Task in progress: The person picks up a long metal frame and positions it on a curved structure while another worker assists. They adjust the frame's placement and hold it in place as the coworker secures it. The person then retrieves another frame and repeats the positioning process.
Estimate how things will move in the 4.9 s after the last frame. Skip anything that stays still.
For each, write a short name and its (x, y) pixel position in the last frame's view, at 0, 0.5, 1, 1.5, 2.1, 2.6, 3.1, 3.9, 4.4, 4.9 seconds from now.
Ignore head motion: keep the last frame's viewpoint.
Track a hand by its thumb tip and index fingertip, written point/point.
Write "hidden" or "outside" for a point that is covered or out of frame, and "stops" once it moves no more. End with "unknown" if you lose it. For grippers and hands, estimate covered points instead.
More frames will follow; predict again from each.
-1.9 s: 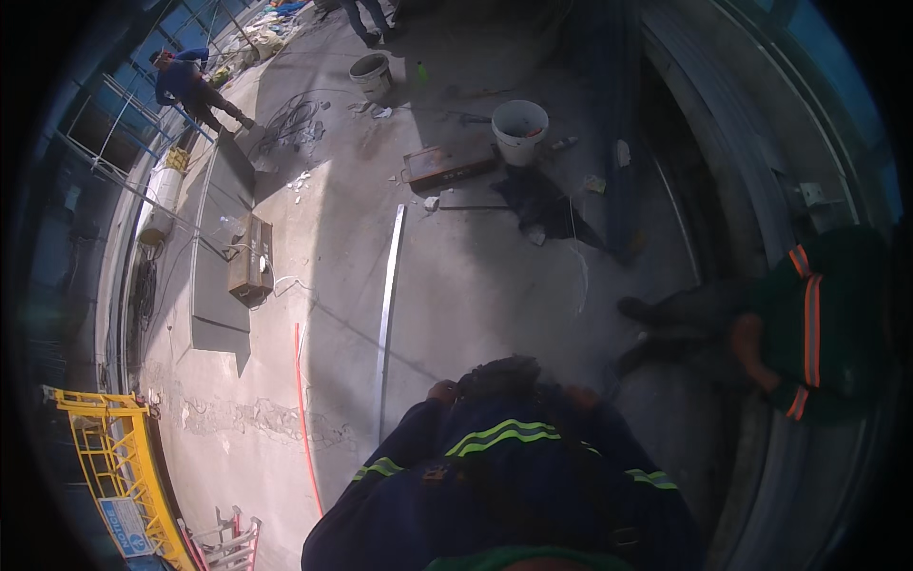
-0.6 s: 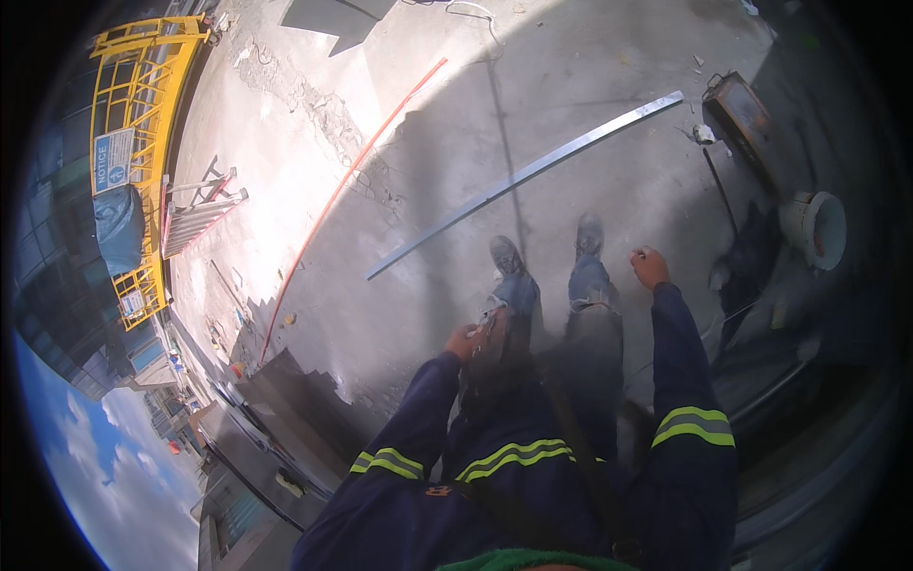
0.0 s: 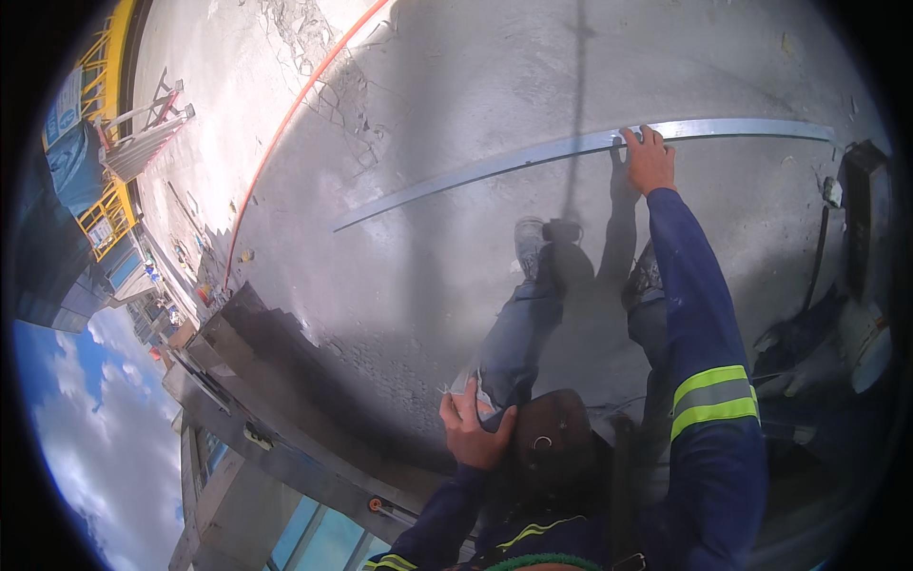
long silver metal bar: (599, 140) (587, 173) (661, 482) outside outside outside outside hidden outside outside
left hand: (512, 412)/(468, 382) (507, 411)/(463, 385) (504, 393)/(441, 350) (651, 464)/(672, 423) (791, 530)/(829, 510) (841, 428)/(879, 384) (742, 549)/(767, 536) (701, 310)/(692, 264) (571, 359)/(574, 321) (648, 363)/(662, 348)
right hand: (639, 155)/(627, 130) (628, 174)/(616, 158) (594, 462)/(600, 443) outside outside unknown

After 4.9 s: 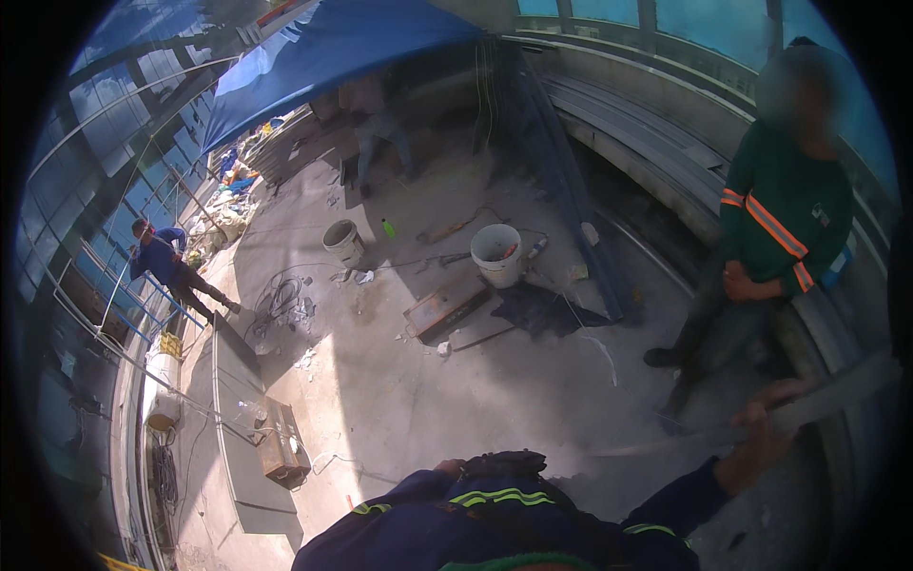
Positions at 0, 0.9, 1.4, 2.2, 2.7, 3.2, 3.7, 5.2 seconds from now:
long silver metal bar: (742, 427) (706, 419) (714, 423) (743, 468) (744, 454) (712, 449) (687, 426) (597, 398)
left hand: (465, 472)/(468, 465) (456, 476)/(458, 469) (455, 478)/(459, 475) (454, 477)/(455, 474) (454, 472)/(456, 468) (457, 477)/(460, 473) (468, 478)/(467, 476) (428, 451)/(429, 452)
right hand: (755, 403)/(775, 388) (730, 392)/(753, 360) (721, 404)/(747, 382) (742, 458)/(769, 447) (740, 442)/(769, 429) (739, 434)/(772, 419) (725, 401)/(749, 373) (602, 369)/(648, 376)

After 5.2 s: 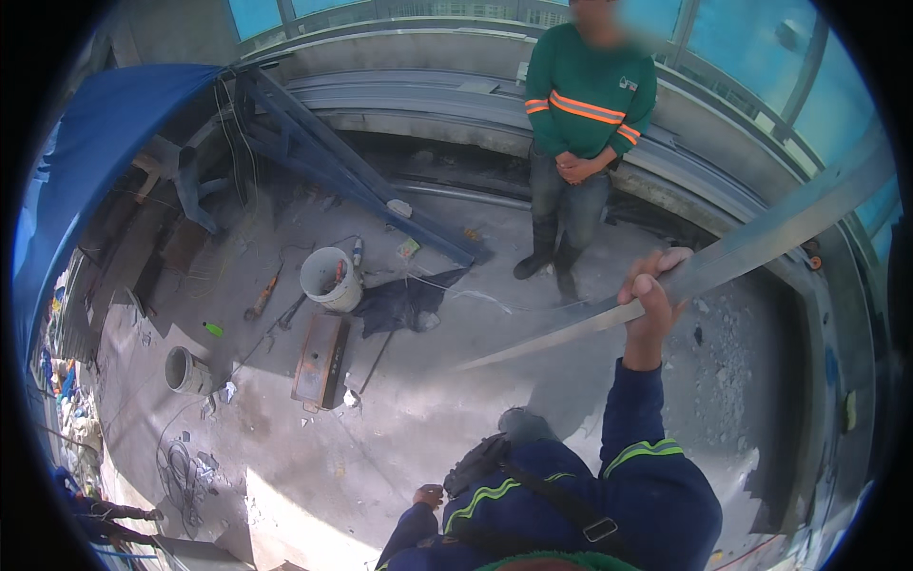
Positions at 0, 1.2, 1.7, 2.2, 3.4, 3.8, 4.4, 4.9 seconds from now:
long silver metal bar: (649, 300) (416, 210) (429, 292) (340, 326) (249, 390) (215, 397) (161, 375) (134, 355)
left hand: (441, 488)/(441, 487) (373, 437)/(373, 430) (336, 476)/(340, 478) (328, 487)/(332, 490) (209, 468)/(215, 470) (216, 497)/(223, 502) (143, 437)/(149, 439) (142, 432)/(146, 437)
right hand: (645, 277)/(666, 260) (391, 216)/(408, 193) (391, 320)/(401, 316) (346, 366)/(351, 357) (259, 403)/(267, 390) (218, 413)/(228, 403) (160, 390)/(167, 384) (132, 367)/(139, 362)

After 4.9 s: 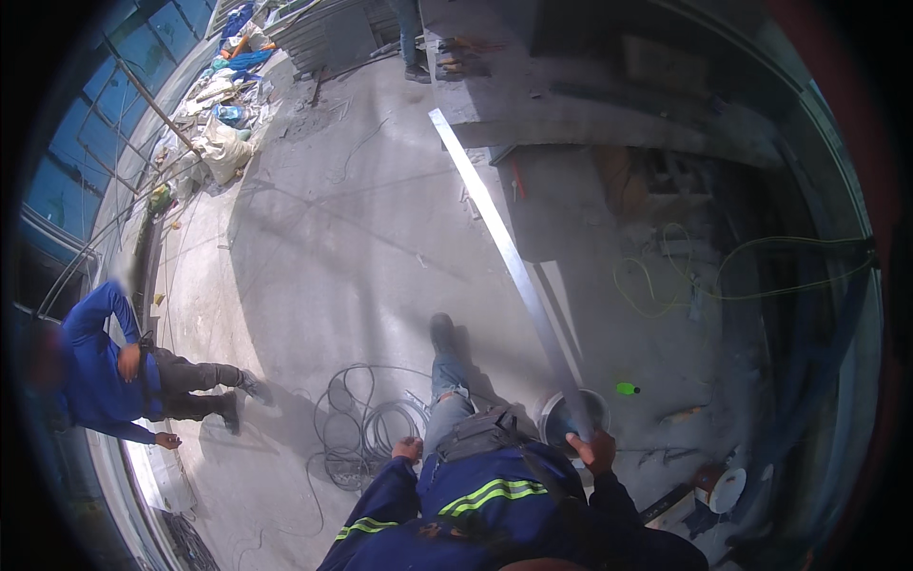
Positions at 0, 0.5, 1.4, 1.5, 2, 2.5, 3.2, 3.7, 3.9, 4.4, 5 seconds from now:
long silver metal bar: (568, 385) (552, 303) (650, 139) (655, 115) (644, 71) (649, 39) (636, 16) (642, 17) (653, 18) (660, 18) (669, 28)
left hand: (420, 438)/(418, 442) (395, 232)/(398, 241) (381, 89)/(398, 103) (362, 102)/(382, 113) (444, 61)/(456, 65) (498, 7)/(487, 15) outside outside outside outside outside
right hand: (569, 437)/(584, 434) (567, 364)/(583, 359) (701, 154)/(699, 143) (722, 123)/(725, 107) (701, 77)/(698, 83) (728, 65)/(725, 70) (720, 45)/(717, 49) (706, 43)/(701, 45) (701, 36)/(697, 40) (700, 30)/(698, 37) (707, 38)/(705, 41)

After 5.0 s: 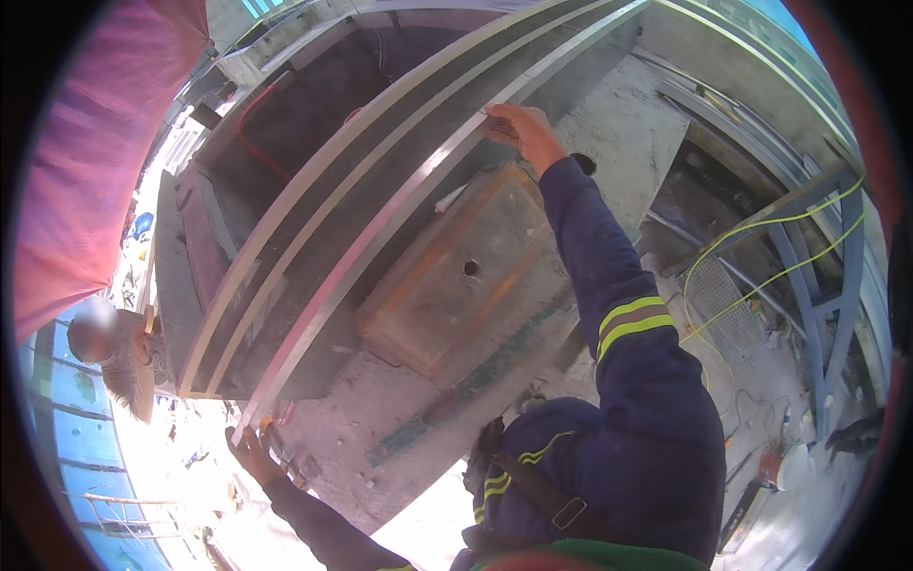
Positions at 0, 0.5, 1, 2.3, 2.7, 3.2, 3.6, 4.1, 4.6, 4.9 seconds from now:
long silver metal bar: (411, 191) (476, 318) (465, 359) (508, 374) (507, 373) (504, 371) (505, 372) (510, 372) (513, 379) (517, 383)
left hand: (241, 430)/(228, 428) (303, 513)/(294, 508) (332, 516)/(325, 517) (383, 525)/(384, 519) (387, 526)/(389, 520) stops
right hand: (490, 108)/(490, 110) (566, 202)/(566, 194) (581, 205)/(577, 195) (608, 195)/(601, 188) (605, 194)/(598, 187) (602, 193)/(596, 186) (603, 192)/(597, 184) (607, 192)/(601, 183) (609, 192)/(606, 187) (607, 202)/(608, 207)

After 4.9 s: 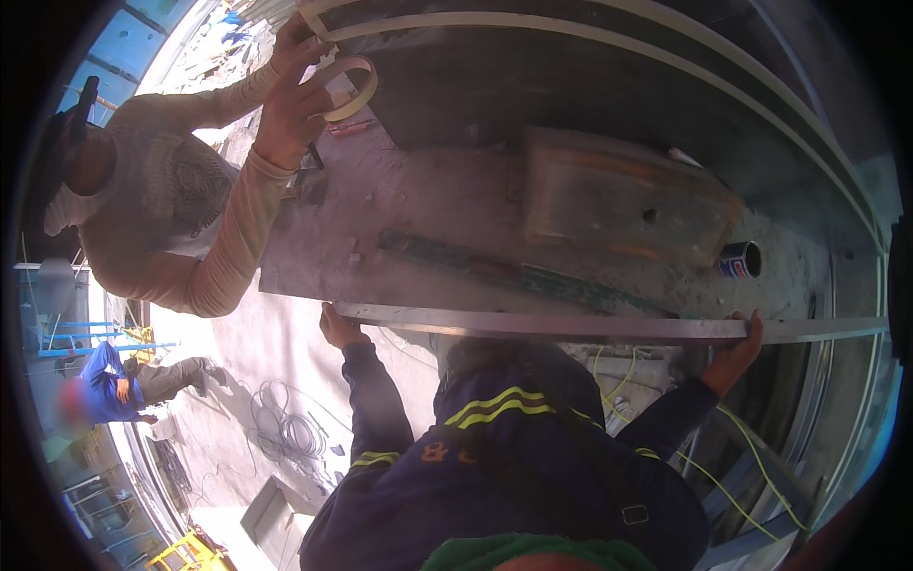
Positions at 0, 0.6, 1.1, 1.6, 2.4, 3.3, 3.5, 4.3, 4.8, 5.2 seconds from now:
long silver metal bar: (585, 328) (545, 332) (529, 322) (533, 319) (537, 319) (548, 331) (550, 325) (535, 317) (535, 324) (532, 326)
left hand: (324, 305)/(326, 305) (355, 274)/(318, 285) (364, 272)/(327, 284) (364, 270)/(327, 283) (365, 269)/(328, 283) (363, 275)/(327, 287) (363, 269)/(325, 283) (364, 274)/(329, 285) (368, 289)/(330, 300) (366, 288)/(328, 299)
right hand: (759, 313)/(749, 313) (682, 350)/(686, 338) (644, 351)/(660, 330) (642, 345)/(663, 326) (641, 339)/(658, 328) (643, 343)/(658, 330) (657, 331)/(654, 331) (667, 326)/(659, 327) (673, 325)/(663, 329) (660, 328)/(663, 326)

